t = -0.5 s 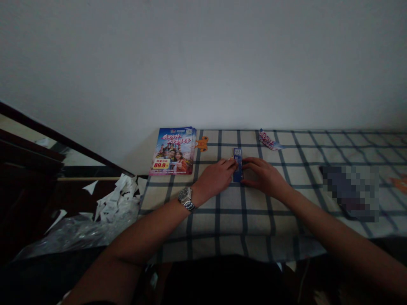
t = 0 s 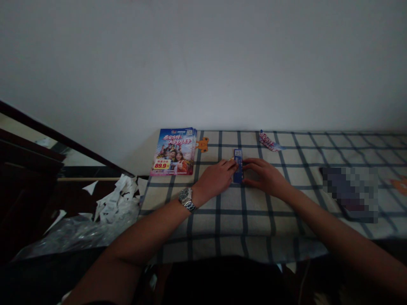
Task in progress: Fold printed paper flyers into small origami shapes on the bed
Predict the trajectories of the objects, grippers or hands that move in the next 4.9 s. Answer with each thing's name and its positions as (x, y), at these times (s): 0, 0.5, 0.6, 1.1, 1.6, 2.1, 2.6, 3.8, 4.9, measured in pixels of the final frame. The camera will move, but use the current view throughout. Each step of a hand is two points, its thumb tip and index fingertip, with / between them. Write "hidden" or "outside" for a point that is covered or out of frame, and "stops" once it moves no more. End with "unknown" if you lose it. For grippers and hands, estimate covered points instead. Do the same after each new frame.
folded printed paper flyer: (237, 166) (238, 166) (238, 167) (238, 166) (238, 166) (238, 167) (236, 166) (232, 161) (233, 158)
left hand: (231, 176)/(239, 166) (231, 176)/(239, 166) (231, 175)/(239, 166) (231, 176)/(239, 166) (231, 176)/(239, 167) (231, 177)/(239, 166) (235, 175)/(239, 166) (228, 166)/(233, 161) (228, 162)/(230, 160)
right hand: (244, 180)/(241, 171) (243, 164)/(243, 164) (243, 164)/(243, 164) (242, 156)/(243, 157) (242, 149)/(242, 150) (244, 150)/(242, 150) (241, 160)/(236, 157) (237, 166)/(234, 162) (240, 164)/(236, 159)

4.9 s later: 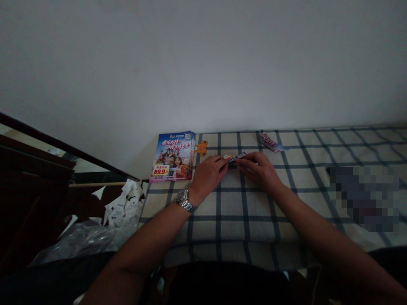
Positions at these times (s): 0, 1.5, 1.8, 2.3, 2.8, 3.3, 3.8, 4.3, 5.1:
right hand: (240, 167)/(235, 162) (239, 172)/(233, 169) (237, 173)/(231, 168) (238, 173)/(233, 170) (240, 172)/(236, 171) (241, 172)/(237, 170) (242, 171)/(237, 170) (242, 171)/(235, 168) (243, 168)/(243, 160)

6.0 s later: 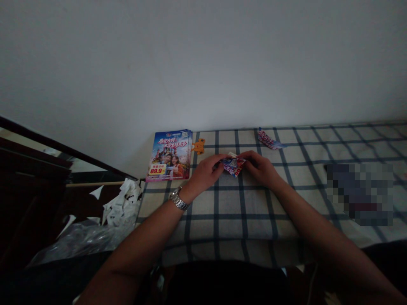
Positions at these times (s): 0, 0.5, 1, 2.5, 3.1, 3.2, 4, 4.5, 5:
folded printed paper flyer: (233, 164) (232, 164) (232, 166) (231, 171) (234, 174) stops
left hand: (223, 166)/(232, 157) (222, 166)/(232, 159) (226, 159)/(224, 156) (227, 161)/(224, 168) (231, 165)/(228, 169) (231, 165)/(228, 170) (231, 165)/(230, 170) (230, 164)/(228, 167) (231, 166)/(232, 161)
right hand: (244, 162)/(238, 159) (241, 162)/(240, 159) (241, 165)/(240, 161) (240, 166)/(237, 162) (238, 166)/(238, 172) (238, 167)/(239, 172) (238, 165)/(239, 173) (241, 164)/(236, 163) (239, 165)/(238, 164)

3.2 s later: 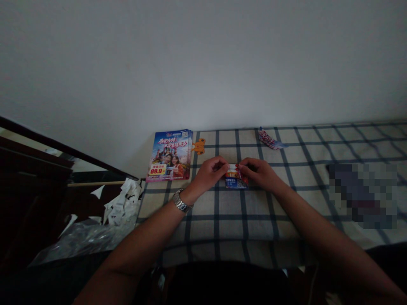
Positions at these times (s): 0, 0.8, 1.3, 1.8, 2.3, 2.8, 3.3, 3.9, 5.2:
left hand: (231, 165)/(228, 170) (232, 165)/(230, 170) (231, 164)/(229, 167) (231, 167)/(233, 161) (231, 168)/(236, 165) (230, 167)/(234, 165) (232, 168)/(236, 166) (235, 170)/(233, 171) (231, 164)/(228, 169)
right hand: (238, 167)/(239, 172) (239, 165)/(240, 173) (242, 164)/(237, 163) (240, 165)/(238, 164) (240, 165)/(238, 165) (243, 161)/(238, 165) (240, 165)/(240, 170) (238, 168)/(238, 172) (242, 162)/(244, 171)

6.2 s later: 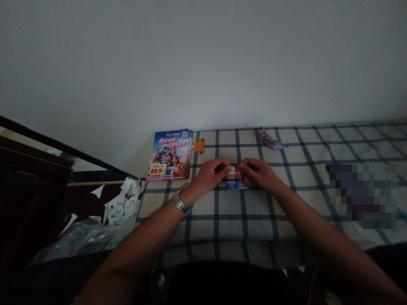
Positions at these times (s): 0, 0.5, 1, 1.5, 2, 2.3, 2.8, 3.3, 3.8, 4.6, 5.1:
folded printed paper flyer: (236, 177) (238, 180) (236, 177) (237, 177) (236, 182) (234, 178) (230, 168) (232, 169) (235, 174) (233, 171) (233, 170)
left hand: (233, 167)/(230, 172) (235, 170)/(232, 175) (233, 167)/(230, 171) (232, 168)/(230, 170) (235, 171)/(233, 173) (232, 168)/(230, 169) (224, 160)/(223, 161) (225, 165)/(225, 157) (234, 175)/(236, 166) (231, 169)/(230, 165) (229, 167)/(229, 163)
right hand: (239, 166)/(240, 173) (238, 169)/(238, 174) (240, 164)/(242, 174) (240, 165)/(243, 173) (238, 169)/(240, 176) (241, 164)/(241, 172) (240, 170)/(239, 164) (240, 167)/(241, 160) (239, 169)/(238, 161) (234, 173)/(232, 162) (235, 171)/(232, 162)

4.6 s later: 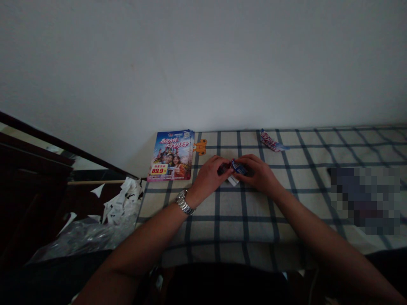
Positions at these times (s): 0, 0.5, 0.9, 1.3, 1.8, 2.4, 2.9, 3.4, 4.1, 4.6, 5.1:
left hand: (232, 170)/(231, 166) (230, 168)/(230, 165) (229, 168)/(230, 165) (229, 168)/(230, 164) (229, 169)/(230, 165) (231, 170)/(232, 165) (233, 171)/(235, 167) (233, 171)/(236, 167) (241, 185)/(240, 164) (235, 173)/(238, 163) (235, 171)/(237, 163)
right hand: (235, 174)/(233, 163) (236, 173)/(233, 163) (238, 171)/(231, 162) (239, 170)/(231, 163) (237, 172)/(230, 166) (239, 172)/(233, 169) (241, 168)/(237, 163) (239, 169)/(237, 163) (241, 166)/(241, 162) (243, 165)/(240, 158) (242, 165)/(241, 158)

